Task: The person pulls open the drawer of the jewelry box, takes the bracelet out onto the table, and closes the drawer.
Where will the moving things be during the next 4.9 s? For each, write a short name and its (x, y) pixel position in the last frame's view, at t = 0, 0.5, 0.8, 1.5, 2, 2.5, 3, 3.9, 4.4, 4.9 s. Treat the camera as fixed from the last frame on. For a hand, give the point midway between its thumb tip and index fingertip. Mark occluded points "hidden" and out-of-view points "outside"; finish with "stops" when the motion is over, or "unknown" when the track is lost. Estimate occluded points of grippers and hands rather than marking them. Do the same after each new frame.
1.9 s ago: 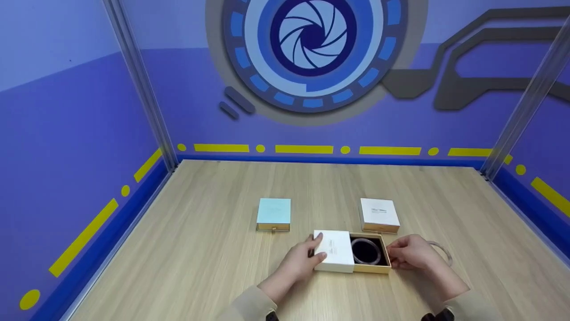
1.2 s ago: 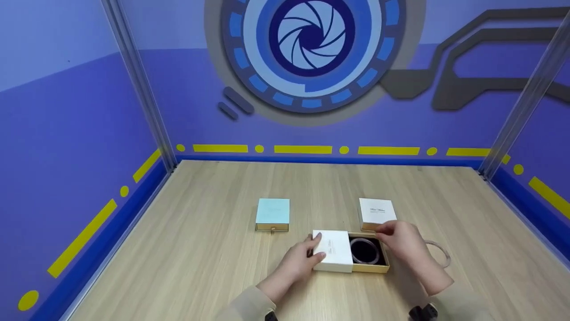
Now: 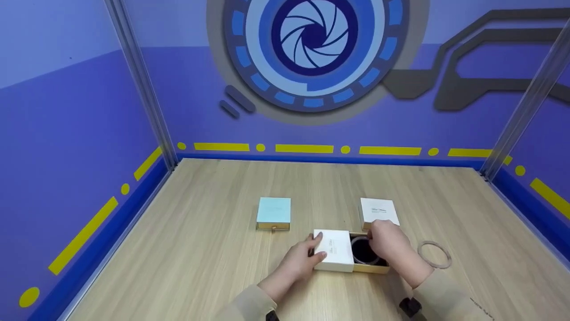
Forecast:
translucent bangle with dark streak: (364, 250) (366, 249) (366, 248) (369, 246) (382, 244) (396, 245) (410, 245) (438, 249) (452, 251) (466, 254)
right hand: (376, 244) (377, 241) (375, 242) (380, 242) (391, 241) (405, 242) (419, 244) (451, 248) unknown

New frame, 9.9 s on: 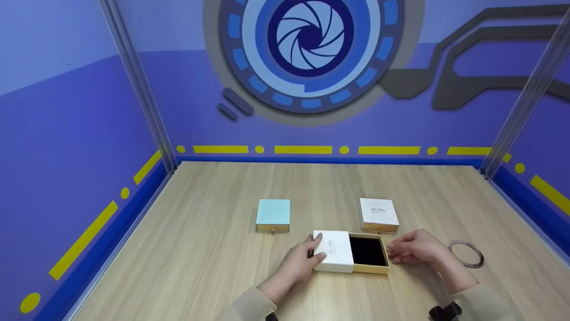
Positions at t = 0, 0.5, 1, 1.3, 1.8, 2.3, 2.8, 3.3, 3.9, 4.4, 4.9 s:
right hand: (389, 252) (384, 254) (382, 254) (381, 253) (380, 253) (379, 253) (378, 253) (377, 253) stops

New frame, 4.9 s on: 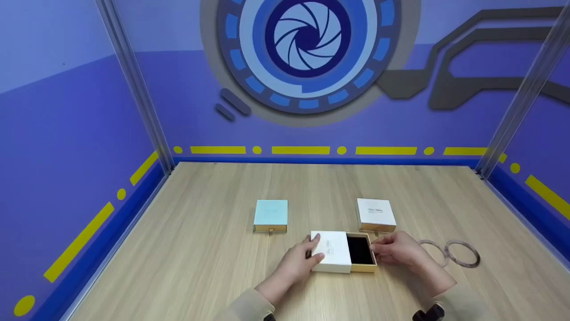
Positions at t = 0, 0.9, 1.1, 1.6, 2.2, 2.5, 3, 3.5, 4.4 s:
right hand: (371, 252) (365, 252) (365, 252) (363, 252) (361, 252) (360, 252) (359, 251) (357, 252) (353, 251)

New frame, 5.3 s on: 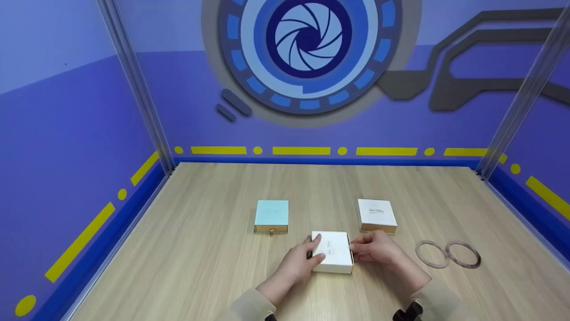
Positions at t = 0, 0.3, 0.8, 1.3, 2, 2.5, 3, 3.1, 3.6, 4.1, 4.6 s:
white jewelry box with gold drawer: (332, 252) (332, 252) (331, 252) (331, 252) (332, 252) (331, 249) (332, 246) (332, 247) (330, 250) (329, 250) (325, 242)
right hand: (351, 252) (350, 251) (349, 251) (349, 247) (347, 242) (349, 246) (347, 248) (345, 249) (341, 252) (344, 247) (341, 236)

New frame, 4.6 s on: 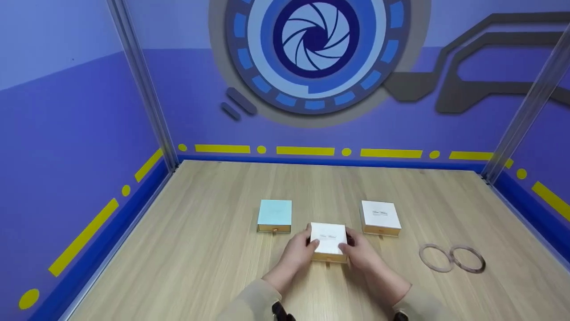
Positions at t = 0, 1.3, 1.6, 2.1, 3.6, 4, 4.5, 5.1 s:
white jewelry box with gold drawer: (329, 243) (321, 218) stops
white jewelry box with dark lettering: (381, 218) (381, 218) (381, 218) (381, 218) (372, 232) (371, 238) (369, 246) (360, 254)
left hand: (317, 233) (309, 212) (317, 201) (357, 203) (360, 226) (358, 230) (356, 237) (348, 245)
right hand: (344, 237) (339, 215) (349, 209) (386, 203) (387, 228) (386, 233) (384, 241) (374, 250)

